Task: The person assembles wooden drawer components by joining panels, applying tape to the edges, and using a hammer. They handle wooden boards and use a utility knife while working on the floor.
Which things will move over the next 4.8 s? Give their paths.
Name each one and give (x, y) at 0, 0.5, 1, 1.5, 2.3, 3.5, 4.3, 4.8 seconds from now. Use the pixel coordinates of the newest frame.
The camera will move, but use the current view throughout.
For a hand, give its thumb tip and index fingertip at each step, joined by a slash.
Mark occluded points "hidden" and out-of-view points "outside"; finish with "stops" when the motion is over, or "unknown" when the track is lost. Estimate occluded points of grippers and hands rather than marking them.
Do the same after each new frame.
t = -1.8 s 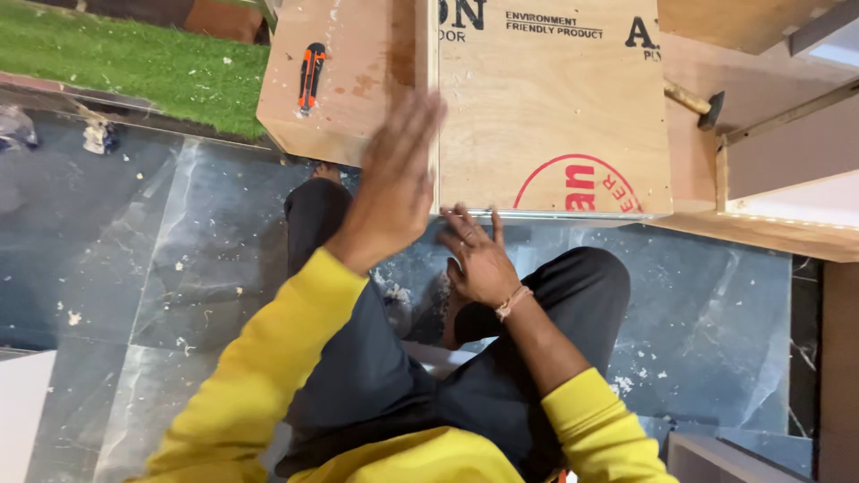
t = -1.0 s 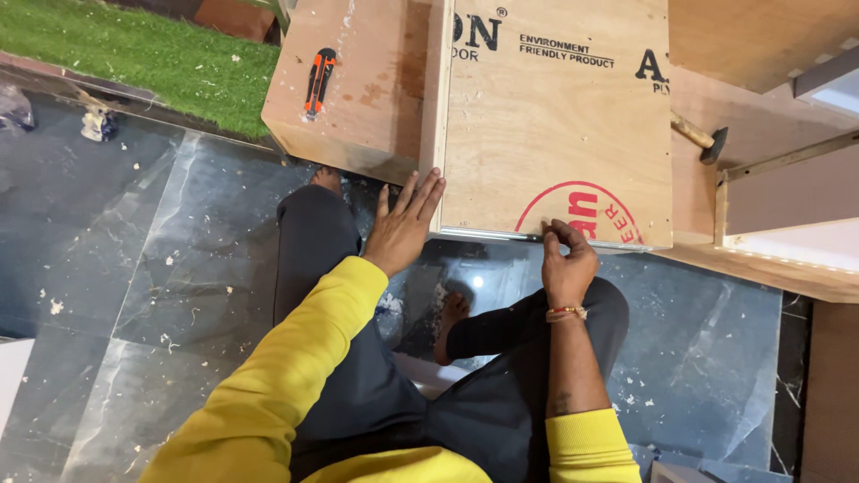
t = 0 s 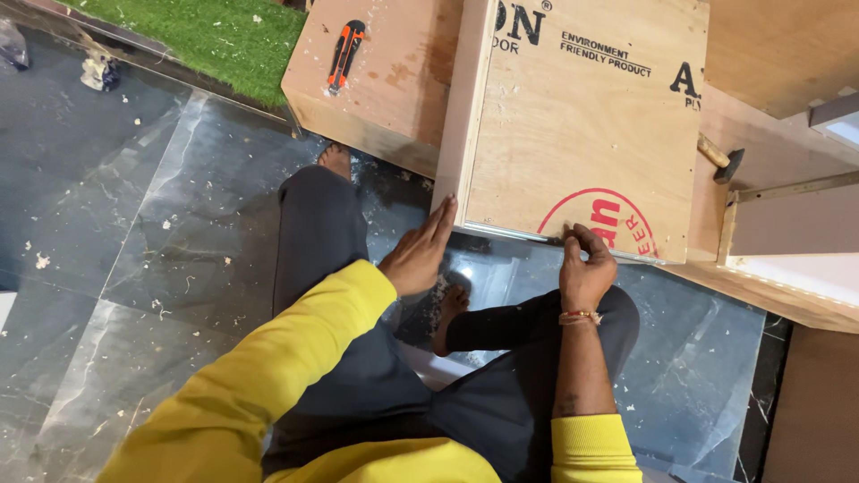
plywood drawer with glossy white front: (574, 127) (579, 111) (584, 112) (583, 113) (550, 114) (705, 160) (773, 217) (779, 220)
left hand: (427, 259)/(447, 198) (439, 194)/(460, 142) (431, 224)/(454, 172) (424, 161)/(423, 156) (427, 165)/(448, 175) (659, 293)/(645, 287) (766, 95)/(756, 54) (783, 46)/outside
right hand: (573, 238)/(578, 227) (570, 238)/(575, 230) (573, 246)/(577, 236) (463, 262)/(486, 242) (444, 237)/(462, 244) (835, 374)/(826, 371) (812, 406)/(791, 406) (817, 432)/(790, 422)

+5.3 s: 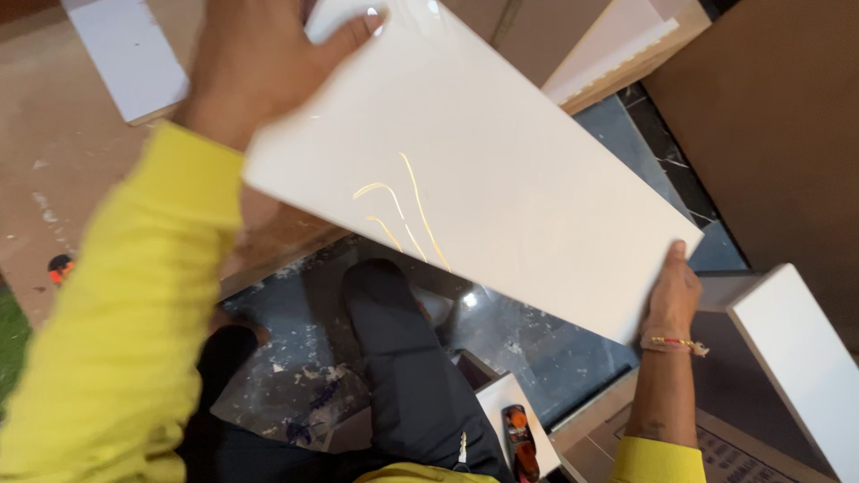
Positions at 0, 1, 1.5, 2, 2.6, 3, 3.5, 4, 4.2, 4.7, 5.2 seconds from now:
plywood drawer with glossy white front: (463, 188) (589, 267) (548, 227) (544, 213) (567, 188) (628, 142) (683, 101) (652, 108) stops
right hand: (685, 245)/(657, 264) (769, 197)/(766, 232) (669, 143)/(678, 157) (612, 202)/(663, 196) (524, 247)/(509, 242) (605, 181)/(584, 177) (678, 139)/(662, 138) (626, 157)/(652, 166) (470, 173)/(480, 164) (324, 224)/(325, 206) (321, 218)/(322, 199)

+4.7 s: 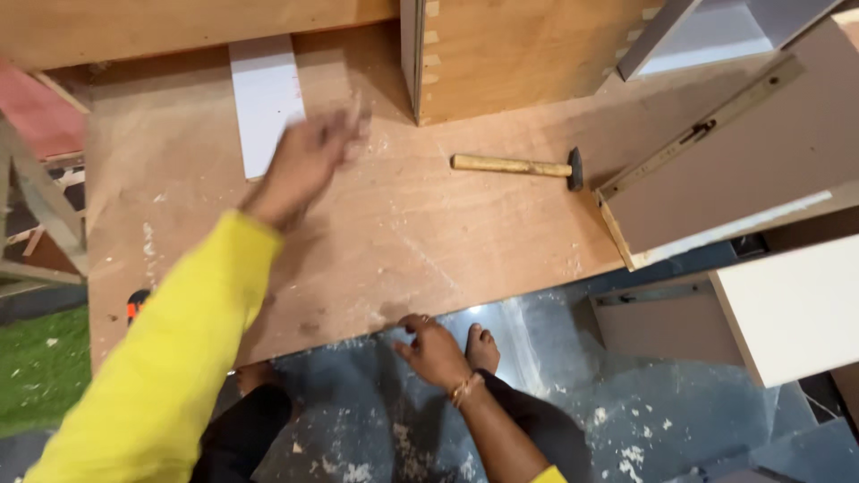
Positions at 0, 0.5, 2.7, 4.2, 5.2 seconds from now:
plywood drawer with blue-printed white front: (523, 54) (524, 59) hidden (325, 243) (286, 280)
left hand: (353, 115)/(364, 118) outside/(414, 6) unknown
right hand: (396, 346)/(401, 326) (396, 341)/(400, 319) (412, 324)/(415, 306) (529, 211)/(517, 192) (348, 362)/(350, 350)

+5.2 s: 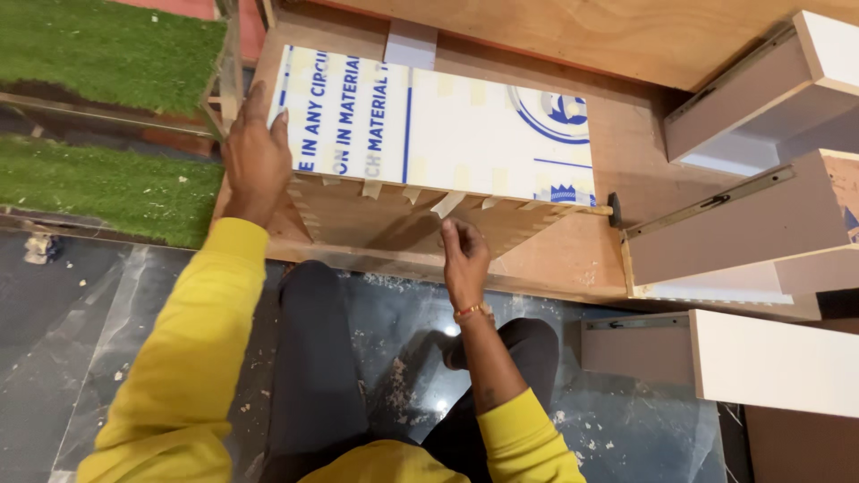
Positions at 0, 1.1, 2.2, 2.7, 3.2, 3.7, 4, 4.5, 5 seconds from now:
crumpled wad of masking tape: (447, 204) (437, 124) (429, 163) (431, 167) (432, 166) (434, 173) (477, 263) (344, 331) (336, 308)
strip of masking tape: hidden hidden (582, 209) (589, 195) (600, 190) (740, 166) hidden hidden hidden
left hand: (283, 113)/(258, 82) (429, 121)/(423, 116) (418, 125)/(432, 129) (420, 126)/(434, 131) (419, 126)/(434, 130) (433, 131)/(447, 117) (472, 256)/(476, 252) (370, 319)/(369, 312) (348, 273)/(339, 255)
right hand: (450, 223)/(447, 222) (497, 330)/(498, 321) (575, 218)/(576, 223) (609, 191)/(615, 194) (627, 187)/(641, 187) (762, 190)/(779, 188) (490, 268)/(492, 260) (498, 217)/(484, 226) (533, 203)/(533, 215)

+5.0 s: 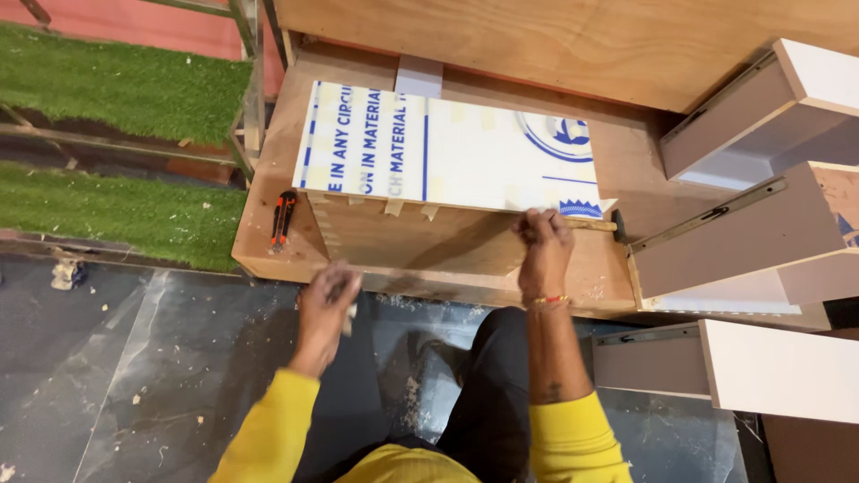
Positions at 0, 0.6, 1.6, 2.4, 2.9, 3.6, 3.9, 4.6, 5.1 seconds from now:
crumpled wad of masking tape: (348, 317) (376, 246) (403, 161) (379, 294) (374, 305) (342, 329) (368, 349) (387, 350) (404, 353)
left hand: (360, 282)/(350, 266) (386, 218)/(380, 219) (391, 143)/(393, 140) (383, 303)/(366, 306) (348, 312)/(355, 295) (355, 327)/(361, 315) (371, 308)/(380, 318) (371, 297)/(389, 319) (392, 341)/(392, 319)
right hand: (533, 212)/(533, 223) (538, 172)/(530, 179) (414, 183)/(428, 160) (396, 265)/(390, 272) (393, 306)/(397, 304) (388, 351)/(366, 343) (445, 334)/(422, 318) (400, 367)/(396, 354) (469, 305)/(463, 287)

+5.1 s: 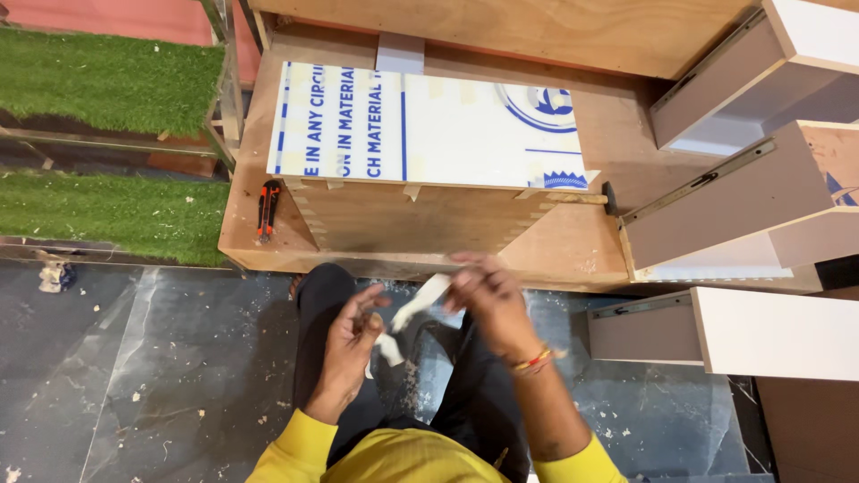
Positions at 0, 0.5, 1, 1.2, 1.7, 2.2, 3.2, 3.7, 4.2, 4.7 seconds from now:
crumpled wad of masking tape: (400, 329) (368, 329) (345, 325) (338, 347) (334, 361) (331, 365) (302, 374) (302, 375) (294, 373) (276, 353)
strip of masking tape: (525, 195) (525, 195) (525, 195) (528, 188) (538, 180) (588, 149) hidden hidden hidden hidden
strip of masking tape: (412, 192) (412, 192) (412, 192) (412, 192) (412, 192) (412, 192) (419, 187) (421, 186) (474, 161) hidden
left hand: (387, 318)/(387, 296) (376, 306)/(372, 289) (327, 289)/(339, 314) (320, 311)/(334, 330) (317, 320)/(331, 344) (314, 319)/(327, 329) (262, 324)/(295, 341) (268, 324)/(296, 342) (249, 332)/(292, 336) (229, 322)/(260, 326)
right hand: (462, 277)/(456, 261) (445, 271)/(440, 250) (480, 228)/(485, 222) (512, 190)/(524, 201) (538, 190)/(543, 193) (585, 167)/(582, 173) (426, 188)/(425, 202) (428, 190)/(425, 202) (478, 172)/(470, 181) (331, 268)/(328, 278)

